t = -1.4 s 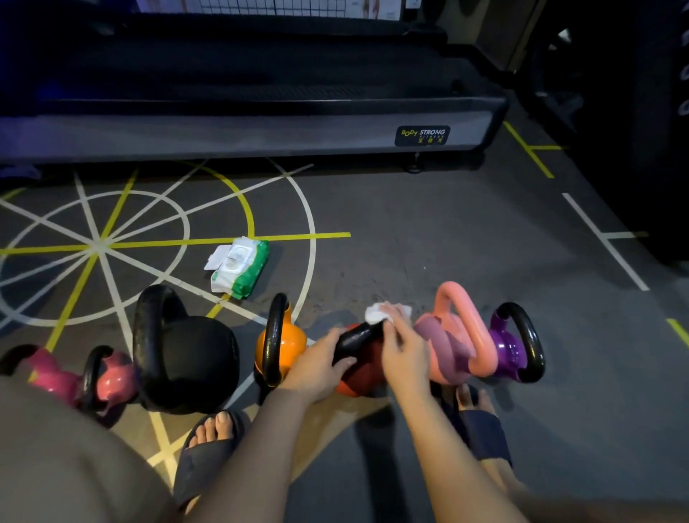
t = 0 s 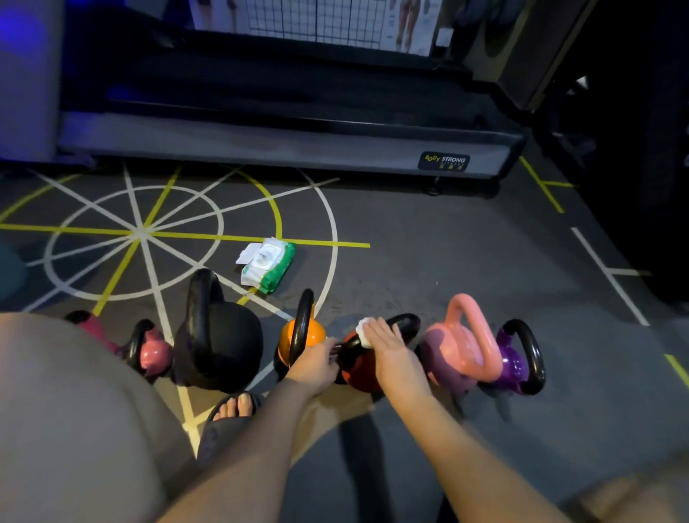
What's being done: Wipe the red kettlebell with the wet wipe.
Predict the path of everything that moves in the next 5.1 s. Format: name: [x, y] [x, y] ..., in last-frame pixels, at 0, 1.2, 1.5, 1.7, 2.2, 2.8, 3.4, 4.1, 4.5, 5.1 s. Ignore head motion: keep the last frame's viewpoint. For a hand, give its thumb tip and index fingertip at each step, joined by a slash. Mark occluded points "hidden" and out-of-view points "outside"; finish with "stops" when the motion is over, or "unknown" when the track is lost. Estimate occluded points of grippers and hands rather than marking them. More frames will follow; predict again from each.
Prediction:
red kettlebell with black handle: [368, 354] [383, 348] [392, 349] [383, 350] stops
white wet wipe: [365, 331] [345, 311] [388, 322] [354, 340] [340, 343] [342, 355] [378, 320] [349, 329] [341, 335] [344, 372]
left hand: [333, 361]/[343, 343] [338, 315]/[342, 302] [380, 354]/[387, 329] [345, 380]/[354, 337] [339, 383]/[336, 335] [348, 375]/[328, 342] [394, 347]/[404, 313] [346, 342]/[353, 319] [342, 353]/[347, 343] [334, 369]/[334, 360]
right hand: [385, 352]/[364, 331] [395, 310]/[388, 293] [411, 333]/[391, 315] [408, 331]/[392, 318] [402, 337]/[392, 320] [392, 345]/[387, 314] [401, 349]/[401, 327] [396, 346]/[411, 336] stops

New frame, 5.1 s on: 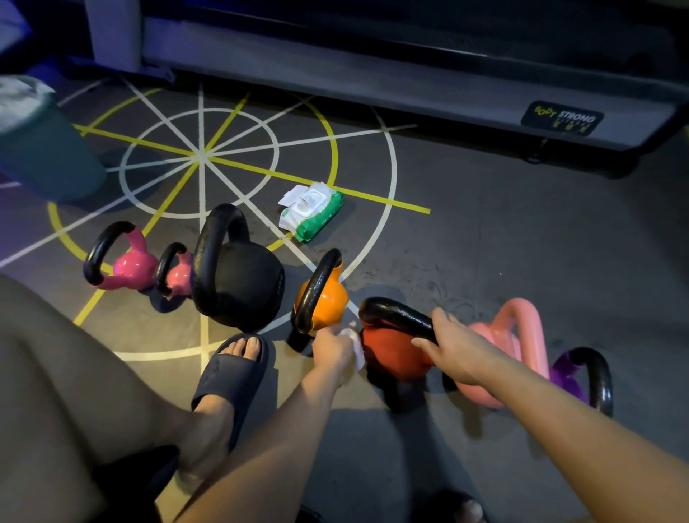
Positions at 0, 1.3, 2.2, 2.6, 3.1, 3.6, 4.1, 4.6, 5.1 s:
red kettlebell with black handle: [396, 341] [397, 339] [410, 340] [404, 341] [413, 355] [404, 353] [383, 347] [374, 345] [388, 343]
white wet wipe: [354, 346] [363, 301] [409, 299] [383, 291] [408, 329] [408, 304] [446, 331] [411, 331] [442, 334]
left hand: [343, 340]/[348, 330] [364, 319]/[367, 301] [391, 321]/[415, 295] [364, 308]/[373, 268] [416, 338]/[406, 273] [396, 331]/[402, 302] [351, 343]/[351, 319] [334, 345]/[336, 322] [369, 333]/[363, 308]
right hand: [414, 340]/[433, 333] [413, 338]/[433, 331] [414, 340]/[430, 328] [416, 342]/[434, 321] [428, 338]/[413, 319] [416, 322]/[417, 320] [444, 326]/[441, 343] [405, 337]/[410, 329] [427, 348]/[432, 338]

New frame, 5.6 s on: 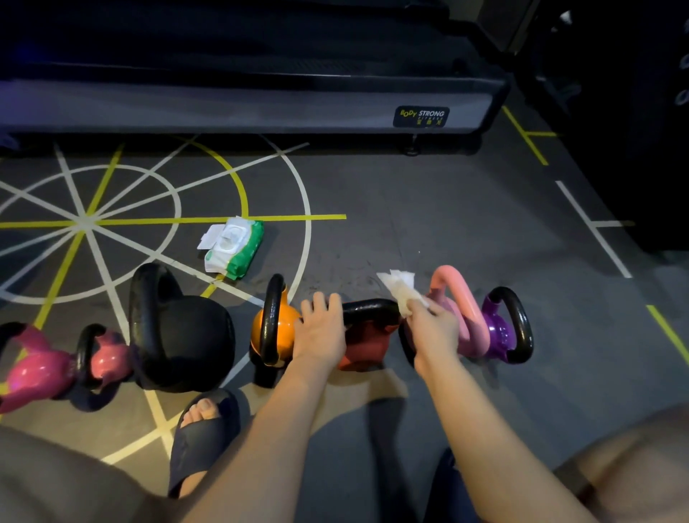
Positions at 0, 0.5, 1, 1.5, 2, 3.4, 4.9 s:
white wet wipe: [402, 289] [419, 302] [388, 350] [387, 337] [390, 338] [372, 352] [395, 337]
left hand: [341, 324]/[336, 300] [338, 307]/[343, 288] [347, 309]/[344, 292] [352, 324]/[354, 308] [350, 325]/[357, 309] [350, 325]/[356, 303] [344, 335]/[353, 308]
right hand: [411, 306]/[407, 310] [431, 309]/[422, 297] [398, 346]/[393, 353] [396, 328]/[387, 328] [396, 335]/[386, 336] [374, 348]/[382, 360] [390, 341]/[382, 331]

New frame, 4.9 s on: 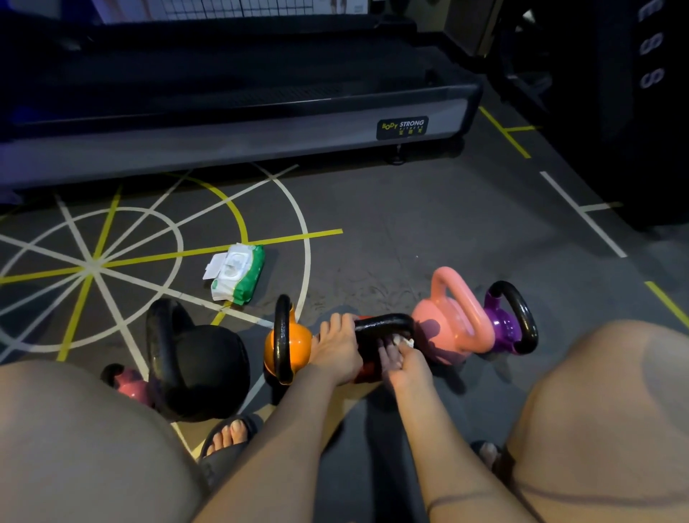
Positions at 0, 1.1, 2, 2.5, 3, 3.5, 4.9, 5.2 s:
red kettlebell with black handle: [369, 344] [361, 345] [364, 349] [358, 346] stops
white wet wipe: [404, 342] [398, 339] [405, 334] [401, 337] [379, 338] [359, 344] [387, 335] [364, 341]
left hand: [354, 346]/[359, 318] [339, 327]/[343, 309] [312, 343]/[337, 297] [345, 340]/[336, 319] [344, 334]/[337, 326] stops
right hand: [398, 346]/[390, 338] [389, 345]/[382, 333] [403, 334]/[392, 332] [389, 333]/[387, 328] [381, 326]/[368, 336] [350, 352]/[352, 346] [381, 340]/[383, 334] [361, 342]/[358, 336]

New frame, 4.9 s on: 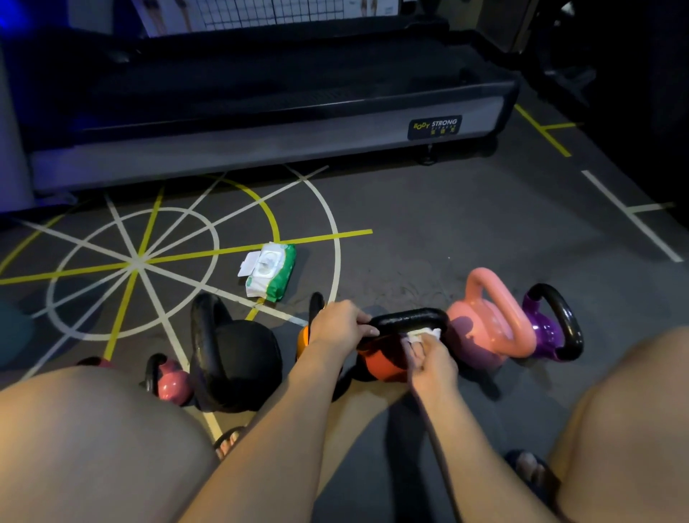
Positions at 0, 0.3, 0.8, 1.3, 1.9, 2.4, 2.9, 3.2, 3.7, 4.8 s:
red kettlebell with black handle: [391, 344] [391, 342] [395, 338] [401, 341] [405, 340] [399, 341] [394, 344] stops
white wet wipe: [422, 335] [398, 340] [384, 350] [386, 343] [389, 339] [397, 339] [419, 337] [436, 332] [427, 337] [388, 342]
right hand: [415, 340]/[418, 334] [395, 341]/[393, 335] [380, 352]/[375, 353] [382, 342]/[375, 338] [391, 340]/[385, 329] [402, 343]/[390, 333] [412, 338]/[411, 330] [440, 331]/[430, 322] [437, 341]/[432, 329] [390, 347]/[384, 347]

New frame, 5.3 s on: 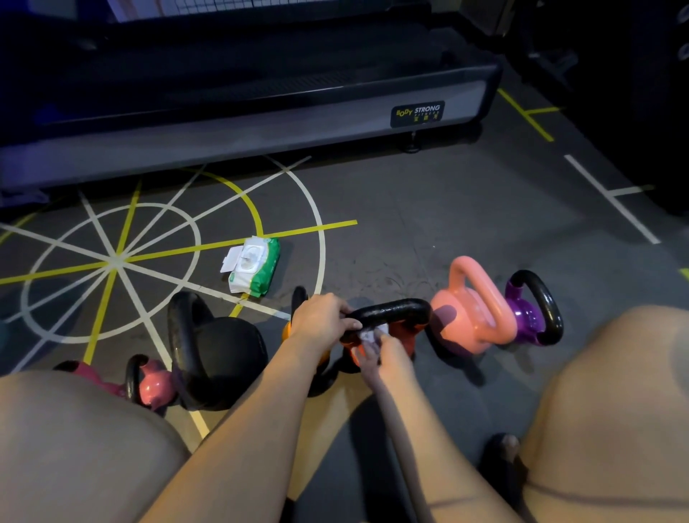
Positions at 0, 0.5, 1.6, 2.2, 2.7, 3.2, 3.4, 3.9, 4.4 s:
red kettlebell with black handle: [382, 331] [379, 334] [378, 338] [400, 334] [385, 337] [372, 332] stops
white wet wipe: [372, 335] [404, 333] [476, 318] [455, 298] [418, 288] [395, 303] [390, 298] [386, 309] [393, 309]
left hand: [360, 321]/[352, 313] [360, 323]/[352, 311] [360, 323]/[347, 319] [431, 319]/[411, 275] [382, 331]/[372, 317] [370, 319]/[359, 306] stops
right hand: [362, 339]/[360, 328] [396, 339]/[383, 326] [464, 287]/[490, 297] [457, 273]/[466, 273] [412, 272]/[425, 278] [412, 300]/[416, 329] [395, 305]/[408, 305] [380, 325]/[376, 311] [392, 319]/[407, 304]

